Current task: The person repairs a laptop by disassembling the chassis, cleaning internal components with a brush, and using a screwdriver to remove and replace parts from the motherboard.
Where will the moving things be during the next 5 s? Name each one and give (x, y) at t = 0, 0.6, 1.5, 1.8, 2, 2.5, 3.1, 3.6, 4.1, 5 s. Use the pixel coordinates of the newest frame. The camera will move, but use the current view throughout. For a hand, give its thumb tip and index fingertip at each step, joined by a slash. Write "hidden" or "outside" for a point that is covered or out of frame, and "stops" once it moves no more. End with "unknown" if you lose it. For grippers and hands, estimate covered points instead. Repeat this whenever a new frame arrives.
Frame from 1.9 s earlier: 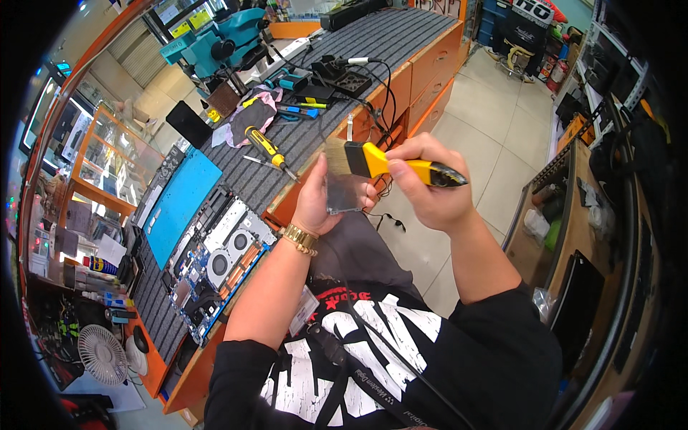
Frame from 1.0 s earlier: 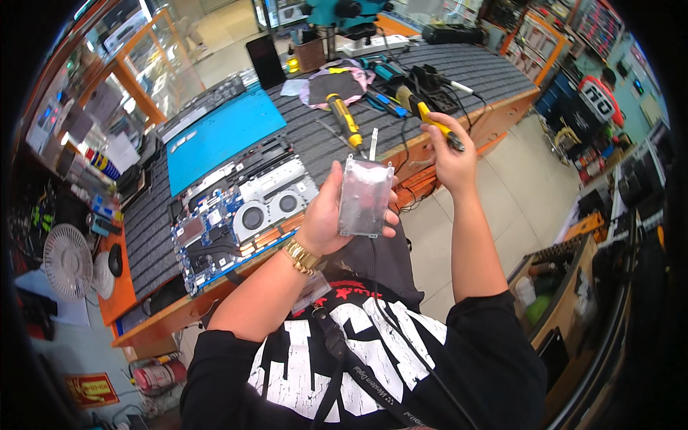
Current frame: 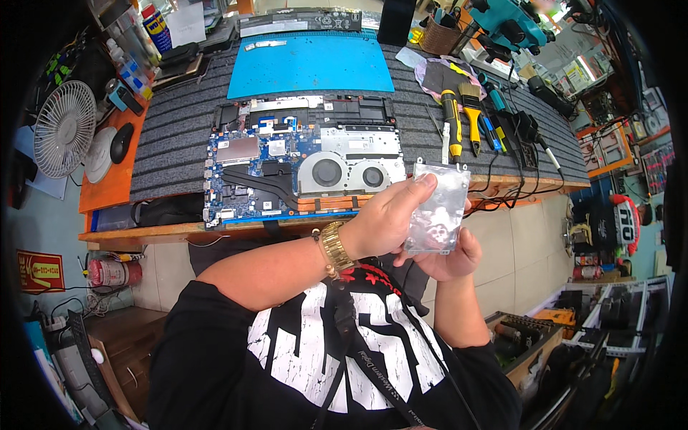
laptop hard drive in metal caddy: (436, 210) (442, 214) (385, 140) (378, 143) stops
left hand: (429, 177)/(458, 198) (436, 175)/(439, 207) (236, 63)/(237, 60) (239, 68)/(239, 65) (239, 70)/(241, 68) (240, 72)/(241, 71) (241, 74)/(241, 72) stops
right hand: (474, 230)/(439, 190) (481, 239)/(409, 196) (406, 158)/(403, 129) (402, 158)/(393, 129) (401, 158)/(392, 129) (403, 161)/(402, 138) (401, 161)/(403, 139) (401, 161)/(403, 139) (398, 159)/(402, 139) (407, 160)/(407, 131)

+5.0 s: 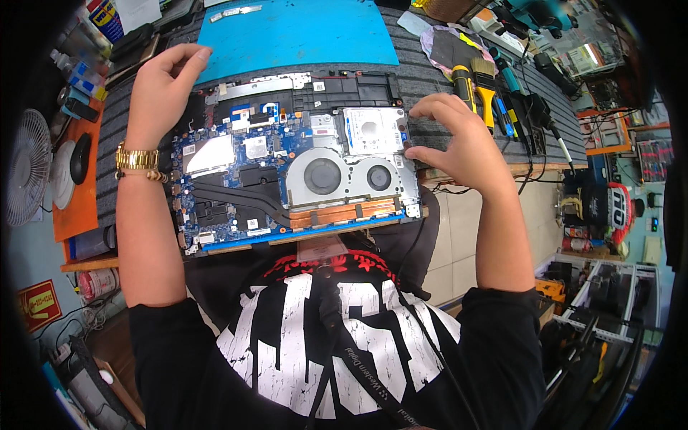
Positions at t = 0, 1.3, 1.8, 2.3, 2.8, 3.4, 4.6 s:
yellow and black electric screwdriver: (466, 96) (466, 96) (466, 96) (466, 96) (466, 96) (466, 96) (617, 123)
left hand: (205, 56)/(207, 56) (207, 60)/(209, 59) (209, 60)/(210, 60) (213, 62)/(212, 62) (215, 50)/(214, 47) (275, 4)/(275, 2) (348, 65)/(344, 63)
right hand: (416, 153)/(418, 117) (421, 149)/(412, 115) (419, 149)/(409, 111) (404, 156)/(399, 108) (478, 107)/(493, 107) (486, 96)/(498, 97) (619, 104)/(586, 80)

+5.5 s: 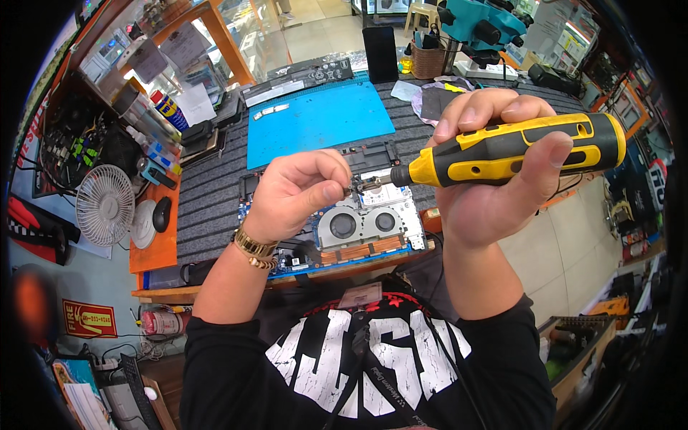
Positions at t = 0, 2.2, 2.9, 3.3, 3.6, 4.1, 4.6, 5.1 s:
yellow and black electric screwdriver: (507, 154) (449, 121) (451, 122) (456, 130) (433, 157) (424, 157) (415, 146) (415, 146)
left hand: (337, 192)/(344, 191) (373, 186)/(379, 171) (401, 173)/(392, 168) (328, 118)/(324, 117) (326, 110)/(318, 109) (323, 125)/(317, 122) (333, 167)/(329, 161) (341, 181)/(345, 175)
right hand: (583, 153)/(510, 107) (433, 105)/(441, 110) (456, 93)/(454, 101) (450, 107)/(454, 117) (421, 154)/(433, 157) (420, 165)/(430, 143) (414, 198)/(403, 162) (414, 196)/(396, 162)

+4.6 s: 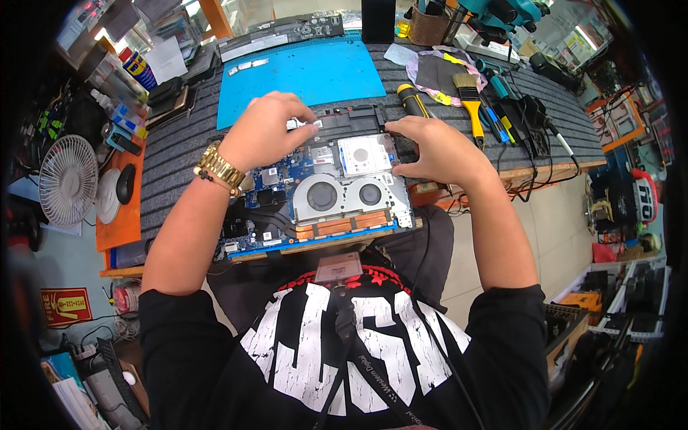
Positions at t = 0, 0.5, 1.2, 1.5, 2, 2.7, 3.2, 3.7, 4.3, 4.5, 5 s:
laptop hard drive in metal caddy: (364, 155) (361, 153) (360, 153) (360, 153) (361, 153) (363, 153) (385, 105) (298, 104) (299, 133) (319, 137) (356, 161)
yellow and black electric screwdriver: (420, 116) (420, 116) (420, 116) (420, 116) (420, 116) (420, 116) (420, 116) (426, 122) (498, 100) (564, 124) (556, 135)
left hand: (313, 129)/(308, 122) (320, 145)/(325, 138) (320, 146)/(327, 140) (320, 146)/(326, 140) (320, 147)/(326, 141) (320, 146)/(326, 140) (266, 76)/(311, 79) (247, 84)/(344, 76) (232, 97)/(344, 92) (241, 99)/(358, 96) (269, 110)/(386, 95)
right hand: (402, 169)/(393, 128) (403, 168)/(385, 128) (397, 169)/(383, 124) (397, 169)/(382, 129) (398, 170)/(391, 126) (398, 170)/(390, 127) (406, 149)/(414, 99) (413, 125)/(441, 99) (489, 102)/(482, 92) (574, 105)/(547, 101) (589, 121)/(555, 102)

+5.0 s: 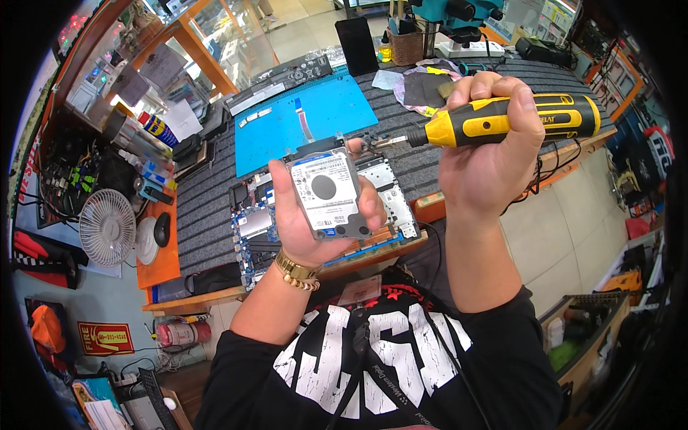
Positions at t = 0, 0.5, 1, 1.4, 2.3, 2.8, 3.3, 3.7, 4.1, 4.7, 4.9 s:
laptop hard drive in metal caddy: (328, 190) (331, 188) (334, 190) (336, 193) (314, 168) (314, 168) (329, 162) (332, 162) (333, 160) (287, 149) (229, 143)
yellow and black electric screwdriver: (503, 121) (504, 129) (506, 133) (502, 129) (507, 161) (499, 154) (508, 198) (490, 215) (475, 238) (469, 161) (458, 74)
left hand: (266, 160)/(352, 130) (269, 160)/(353, 125) (276, 161)/(357, 129) (286, 160)/(364, 139) (257, 146)/(333, 107) (260, 149)/(334, 110) (316, 133)/(330, 133) (345, 132)/(331, 139) (347, 127)/(330, 145) (299, 122)/(289, 132) (231, 121)/(236, 123)
right hand: (532, 95)/(496, 90) (524, 108)/(493, 94) (529, 123)/(498, 93) (514, 109)/(487, 95) (538, 144)/(503, 128) (522, 136)/(490, 126) (533, 195)/(506, 155) (487, 216)/(485, 171) (439, 249)/(461, 196) (467, 153)/(456, 129) (444, 51)/(441, 58)

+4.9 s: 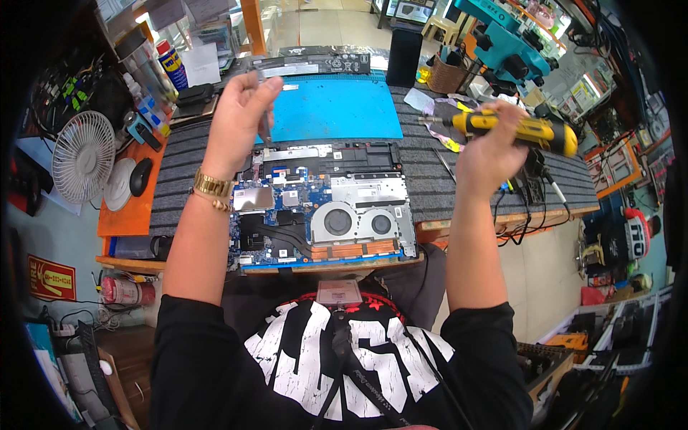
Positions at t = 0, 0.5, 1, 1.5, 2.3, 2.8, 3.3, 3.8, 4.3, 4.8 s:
laptop hard drive in metal caddy: (260, 106) (249, 116) (259, 115) (261, 131) (264, 132) (264, 131) (274, 134) (269, 134) (275, 135) (278, 137)
yellow and black electric screwdriver: (510, 129) (401, 45) (398, 41) (390, 50) (383, 51) (387, 48) (357, 68) (323, 75) (303, 87) (304, 86)
left hand: (275, 84)/(273, 87) (267, 106)/(258, 107) (271, 110)/(265, 103) (258, 115)/(295, 96) (262, 115)/(299, 100) (264, 111)/(298, 99) (291, 118)/(289, 116) (290, 114)/(278, 128) (293, 119)/(278, 134) (296, 122)/(281, 137)
right hand: (510, 106)/(500, 109) (376, 37)/(391, 44) (380, 30)/(390, 36) (395, 20)/(381, 38) (380, 20)/(375, 39) (382, 19)/(379, 34) (337, 39)/(350, 41) (288, 62)/(316, 46) (260, 85)/(285, 60) (262, 87)/(281, 65)

